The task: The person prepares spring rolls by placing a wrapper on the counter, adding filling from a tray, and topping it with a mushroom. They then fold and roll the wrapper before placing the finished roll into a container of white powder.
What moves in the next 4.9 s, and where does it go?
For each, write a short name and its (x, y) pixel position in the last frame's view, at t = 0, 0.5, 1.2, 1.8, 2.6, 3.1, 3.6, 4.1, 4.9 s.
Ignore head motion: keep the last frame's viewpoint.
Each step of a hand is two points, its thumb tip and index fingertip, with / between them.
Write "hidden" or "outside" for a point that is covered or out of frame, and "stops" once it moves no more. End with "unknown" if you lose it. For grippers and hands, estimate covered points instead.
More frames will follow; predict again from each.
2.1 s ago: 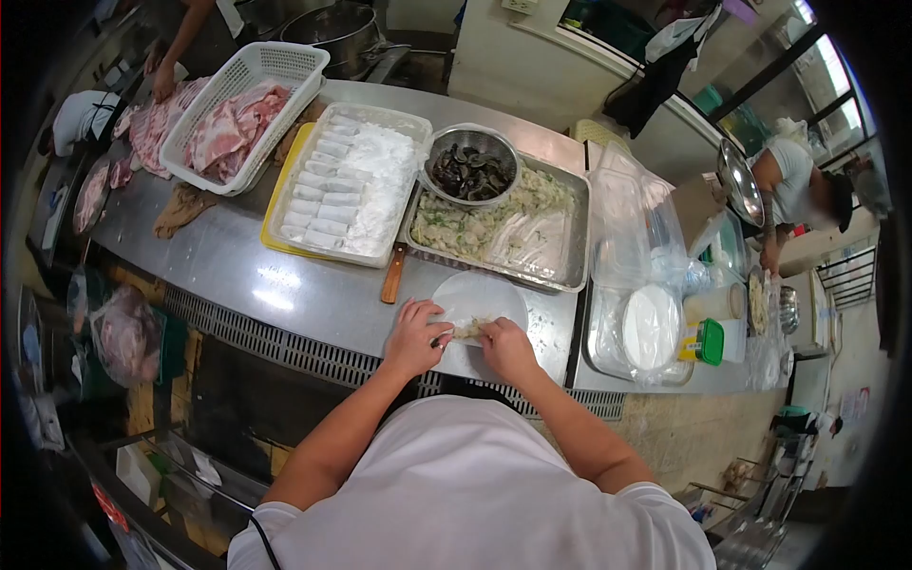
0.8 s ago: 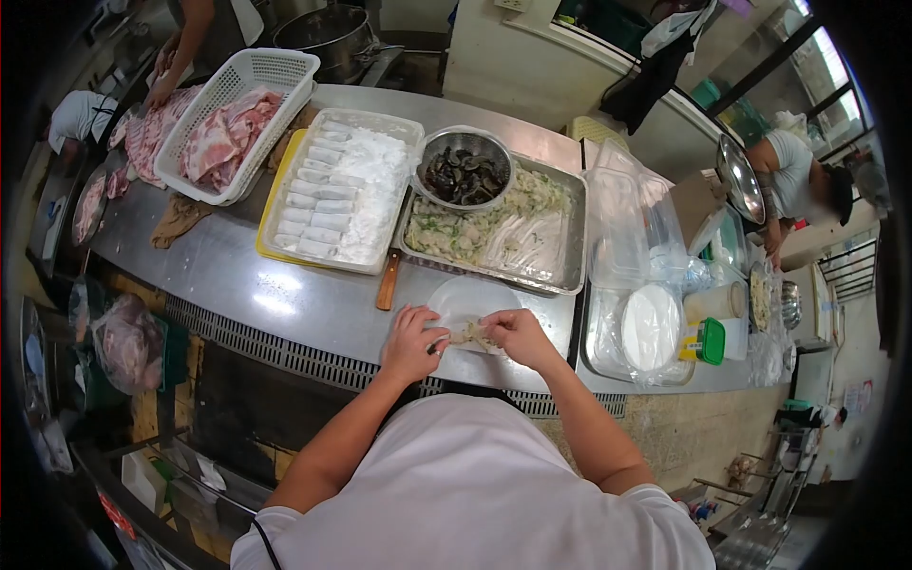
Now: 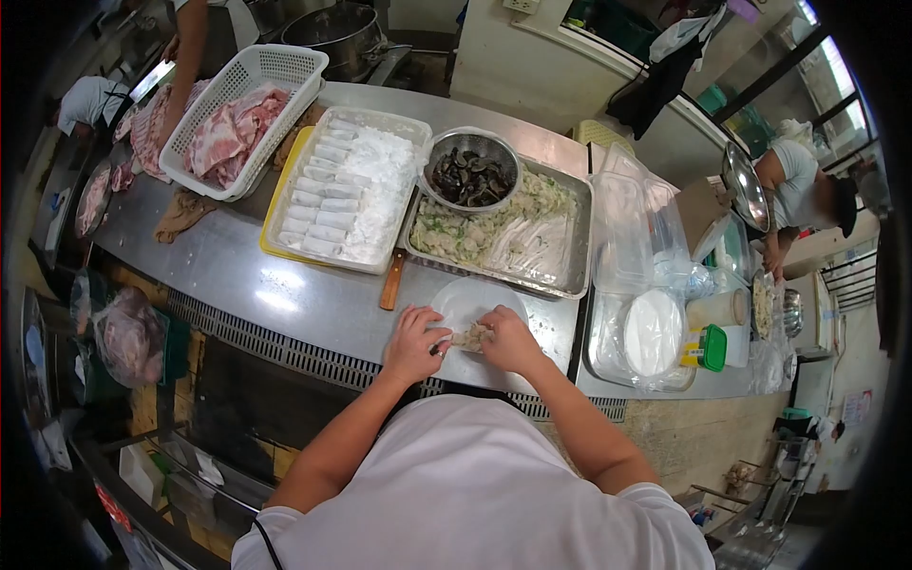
dark mushroom slice: hidden hidden hidden hidden hidden (487, 269) (471, 340) (479, 341) (479, 341)
left hand: (445, 345)/(448, 335) (445, 344)/(447, 334) (441, 342)/(445, 330) (441, 341)/(445, 331) (441, 339)/(444, 331) (442, 340)/(444, 330) (441, 341)/(445, 330) (442, 341)/(444, 331) (442, 322)/(435, 313)
right hand: (480, 340)/(480, 328) (498, 349)/(495, 339) (532, 249)/(534, 243) (528, 179)/(525, 176) (455, 168)/(459, 160) (492, 268)/(494, 262) (480, 342)/(479, 337) (520, 318)/(523, 279) (513, 333)/(520, 335)

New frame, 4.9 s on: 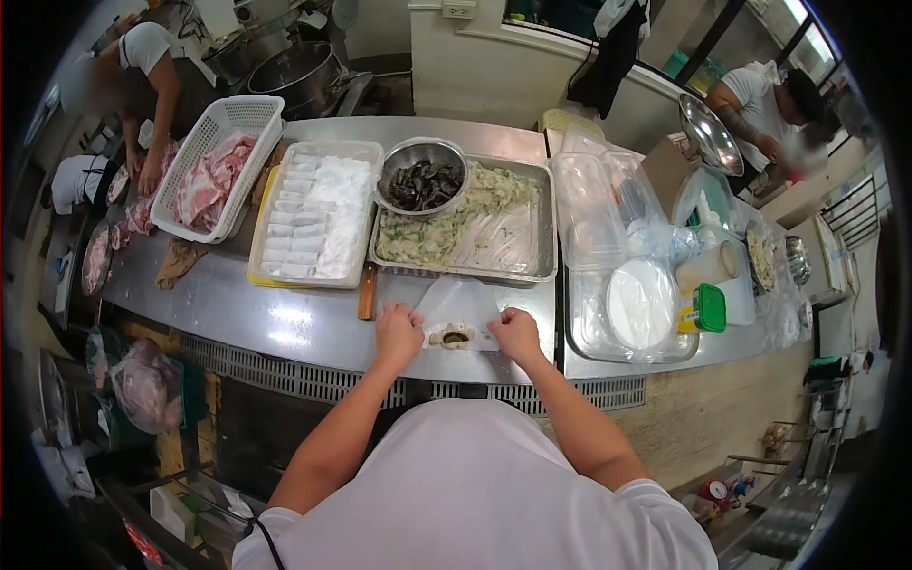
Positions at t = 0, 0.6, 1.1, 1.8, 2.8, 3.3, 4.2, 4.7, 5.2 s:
round translucent spring roll wrapper: (459, 311) (459, 314) (456, 315) (459, 341) (463, 337) (462, 340) (471, 336) (469, 336) (462, 335)
left hand: (419, 324)/(411, 317) (437, 344)/(429, 344) (451, 359)/(452, 333) (448, 393)/(458, 356) (455, 357)/(459, 346) (459, 348)/(465, 331) (460, 350)/(464, 332) (460, 350)/(463, 333) (459, 342)/(464, 327)
right hand: (490, 324)/(498, 327) (477, 345)/(484, 344) (464, 348)/(463, 343) (477, 384)/(468, 355) (471, 363)/(470, 350) (471, 347)/(470, 334) (476, 298)/(464, 273) (489, 330)/(458, 312) (470, 351)/(467, 334)

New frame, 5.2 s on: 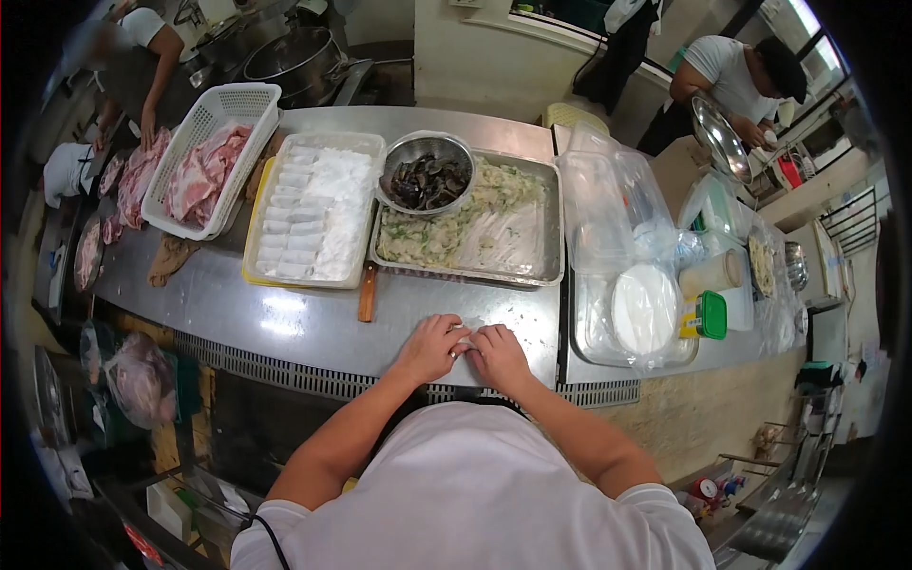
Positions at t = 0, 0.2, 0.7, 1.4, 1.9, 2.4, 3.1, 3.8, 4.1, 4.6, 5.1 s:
round translucent spring roll wrapper: (466, 339) (464, 332) (463, 318) (338, 204) (326, 187) hidden hidden hidden hidden hidden hidden
left hand: (462, 347)/(468, 331) (463, 339)/(469, 324) (447, 329)/(443, 307) (434, 341)/(427, 320) (433, 339)/(424, 320) (435, 342)/(428, 323) (509, 357)/(514, 338) (516, 361)/(520, 341) (560, 361)/(569, 343) (592, 371)/(613, 353) (593, 363)/(611, 333)
right hand: (473, 355)/(471, 338) (476, 342)/(474, 326) (471, 334)/(471, 306) (341, 213)/(343, 198) (332, 188)/(336, 184) (349, 241)/(352, 228) (616, 343)/(621, 330) (628, 338)/(631, 332) (619, 341)/(620, 339) stops

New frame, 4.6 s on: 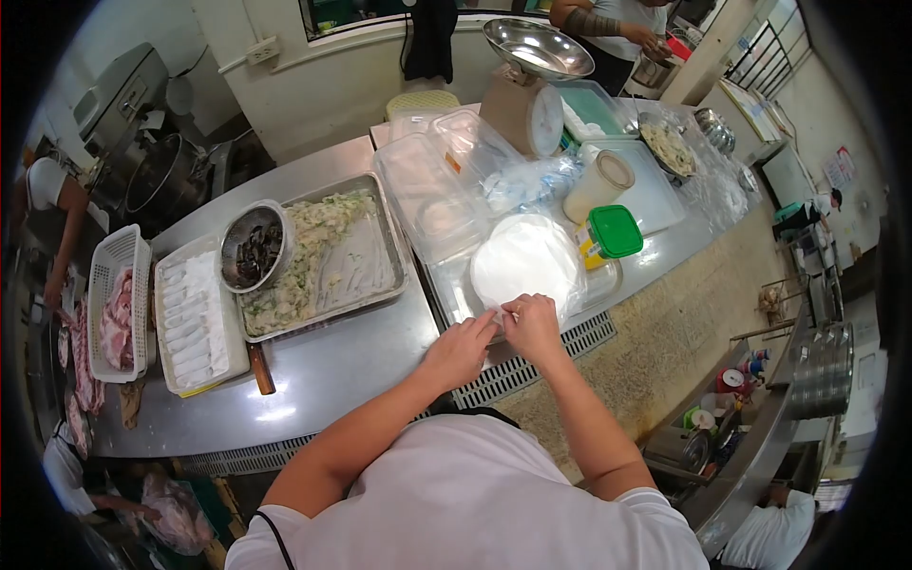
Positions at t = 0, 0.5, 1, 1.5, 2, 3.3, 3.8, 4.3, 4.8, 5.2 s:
round translucent spring roll wrapper: (522, 268) (518, 270) (405, 330) (335, 359) (335, 360) (331, 357) stops
left hand: (482, 356)/(495, 330) (480, 348)/(482, 311) (379, 372)/(390, 359) (329, 402)/(324, 395) (362, 414)/(351, 381) (333, 394)/(322, 381) stops
right hand: (506, 315)/(505, 309) (500, 317)/(499, 310) (431, 374)/(426, 367) (375, 388)/(378, 381) (361, 383)/(354, 359) (301, 313)/(304, 307) (329, 300)/(326, 300) (317, 287)/(317, 283) (305, 312)/(310, 310) (312, 305)/(318, 301)

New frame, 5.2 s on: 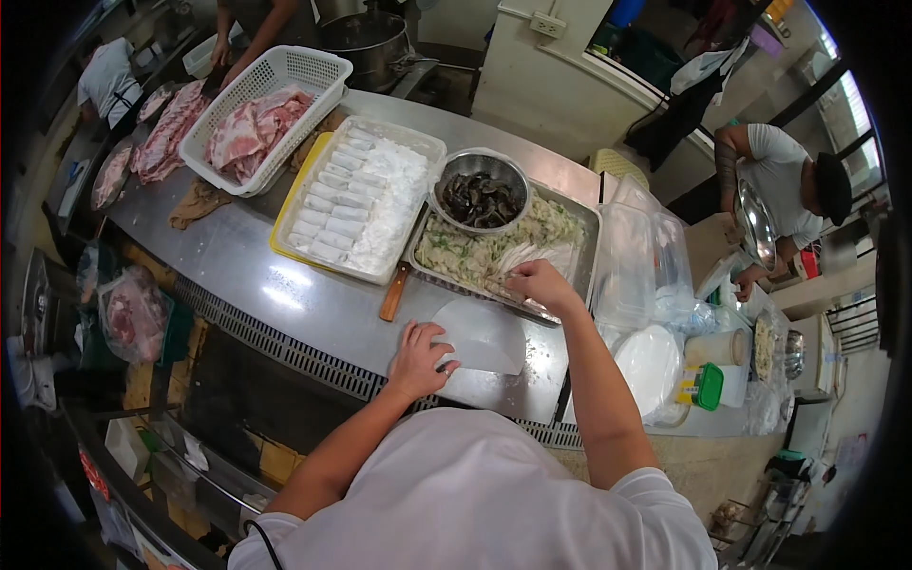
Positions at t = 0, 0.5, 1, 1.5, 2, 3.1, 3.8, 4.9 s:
portion of pale minced filling: (509, 286) (456, 355) (461, 354) (472, 354) (470, 354) (459, 359) (474, 356) (474, 356)
left hand: (454, 363)/(453, 351) (445, 360)/(445, 344) (445, 361)/(445, 345) (445, 361)/(445, 347) (445, 361)/(445, 346) (443, 361)/(443, 344) (442, 354)/(441, 337) (440, 353)/(438, 337)
right hand: (507, 286)/(507, 284) (464, 359)/(460, 352) (475, 360)/(468, 352) (496, 355)/(494, 347) (489, 361)/(491, 359) (464, 365)/(460, 351) (533, 302)/(544, 299) (472, 208)/(471, 205)

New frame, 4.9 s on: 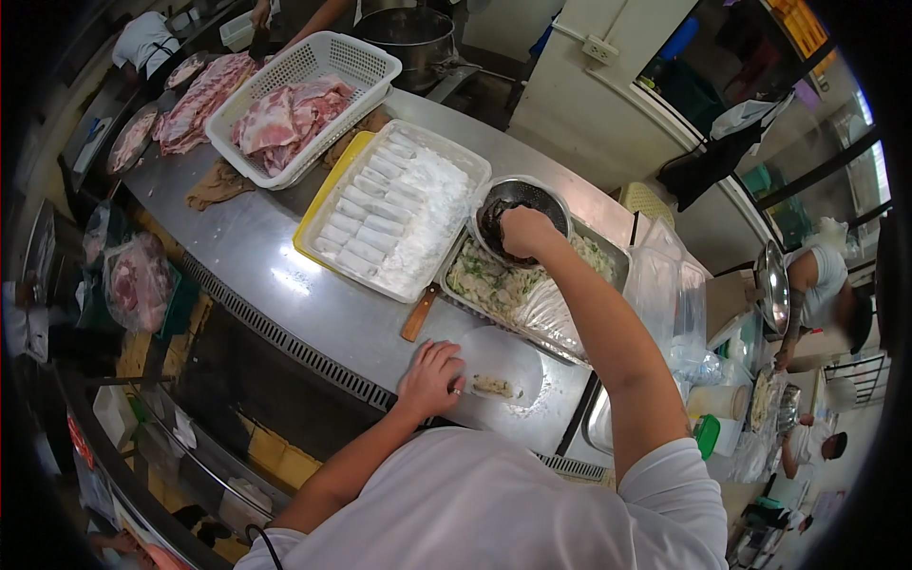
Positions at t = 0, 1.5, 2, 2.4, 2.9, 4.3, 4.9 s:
round translucent spring roll wrapper: (500, 365) (500, 369) (496, 361) (501, 360) (499, 363) (505, 367) (493, 399)
dark mushroom slice: hidden (541, 244) (500, 374) (487, 384) (494, 385) hidden hidden
left hand: (459, 380)/(460, 365) (460, 381)/(462, 365) (460, 381)/(461, 365) (461, 379)/(461, 363) (463, 361)/(458, 347) (483, 407)/(500, 375) (462, 433)/(486, 414)
right hand: (511, 239)/(510, 234) (546, 239)/(553, 237) (509, 380)/(509, 372) (499, 392)/(500, 387) (529, 384)/(538, 384) (497, 404)/(498, 393) (484, 440)/(491, 417)

